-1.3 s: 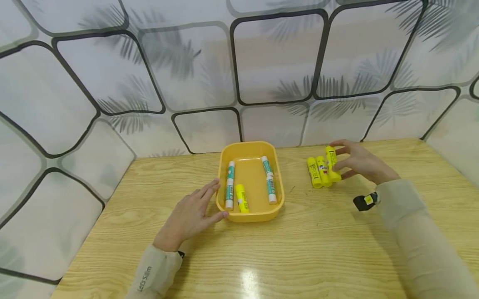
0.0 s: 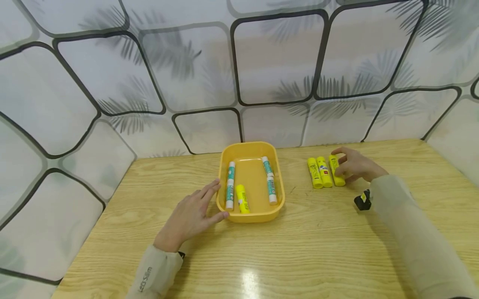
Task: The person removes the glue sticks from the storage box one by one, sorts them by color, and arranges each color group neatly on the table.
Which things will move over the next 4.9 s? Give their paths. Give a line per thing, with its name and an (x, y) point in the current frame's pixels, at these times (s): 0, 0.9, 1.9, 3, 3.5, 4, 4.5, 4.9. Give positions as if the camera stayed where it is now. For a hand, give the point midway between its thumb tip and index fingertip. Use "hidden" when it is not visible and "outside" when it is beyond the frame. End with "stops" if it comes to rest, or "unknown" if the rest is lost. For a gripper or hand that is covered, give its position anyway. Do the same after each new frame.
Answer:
right hand: (334, 163) (335, 154) (300, 142) (258, 169) (249, 178) (243, 187) (238, 194) (235, 195)

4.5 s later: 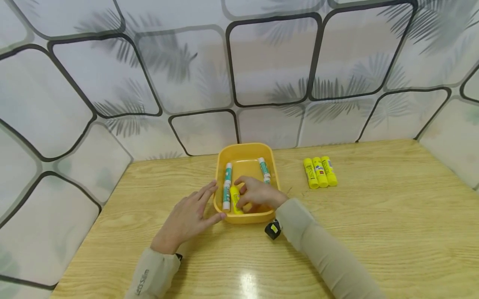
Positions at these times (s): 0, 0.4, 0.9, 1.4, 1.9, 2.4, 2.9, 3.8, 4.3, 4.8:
yellow glue stick: (236, 199) (234, 200) (235, 199) (236, 197) (246, 187) (254, 182) (264, 178) (288, 173) (305, 167) (319, 165)
right hand: (235, 195) (232, 196) (232, 193) (232, 187) (242, 177) (250, 171) (261, 168) (285, 162) (301, 157) (315, 155)

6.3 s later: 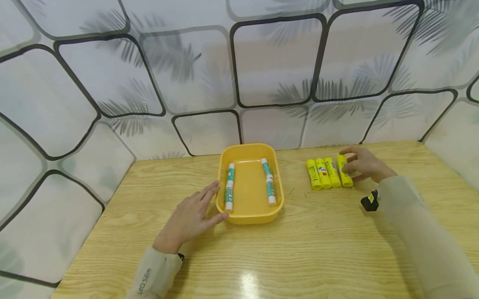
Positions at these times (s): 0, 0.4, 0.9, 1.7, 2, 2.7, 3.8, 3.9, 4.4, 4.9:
right hand: (341, 160) (339, 162) (338, 161) (338, 146) (321, 138) (287, 133) (252, 142) (250, 143) (243, 151) (241, 152)

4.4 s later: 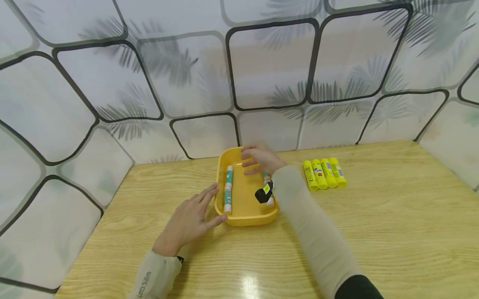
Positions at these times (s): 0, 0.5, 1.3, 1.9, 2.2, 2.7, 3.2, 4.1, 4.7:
green and white glue stick: (229, 176) (229, 176) (229, 176) (225, 174) (225, 168) (233, 158) (242, 153) (259, 156) (273, 161)
right hand: (241, 153) (239, 154) (231, 162) (225, 165) (224, 162) (232, 152) (241, 147) (258, 149) (271, 154)

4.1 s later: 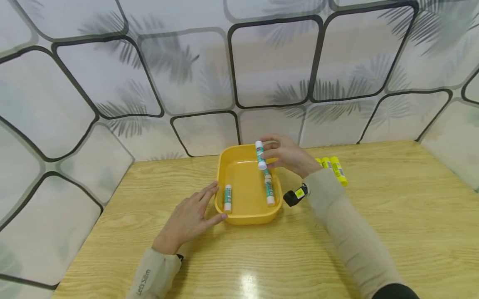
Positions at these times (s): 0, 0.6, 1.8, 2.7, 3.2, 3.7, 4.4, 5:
green and white glue stick: (260, 155) (274, 160) (301, 174) (314, 186) (320, 194) (322, 202) (322, 206) (322, 207)
right hand: (259, 148) (272, 153) (298, 166) (311, 178) (316, 185) (317, 195) (317, 200) (317, 200)

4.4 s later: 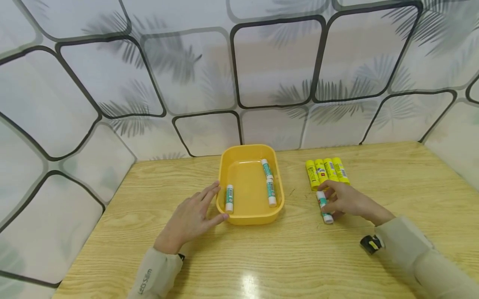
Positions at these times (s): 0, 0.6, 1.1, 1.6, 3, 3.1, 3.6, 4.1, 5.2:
right hand: (319, 201) (319, 201) (321, 182) (302, 164) (246, 175) (244, 177) (236, 184) (232, 188) (222, 194)

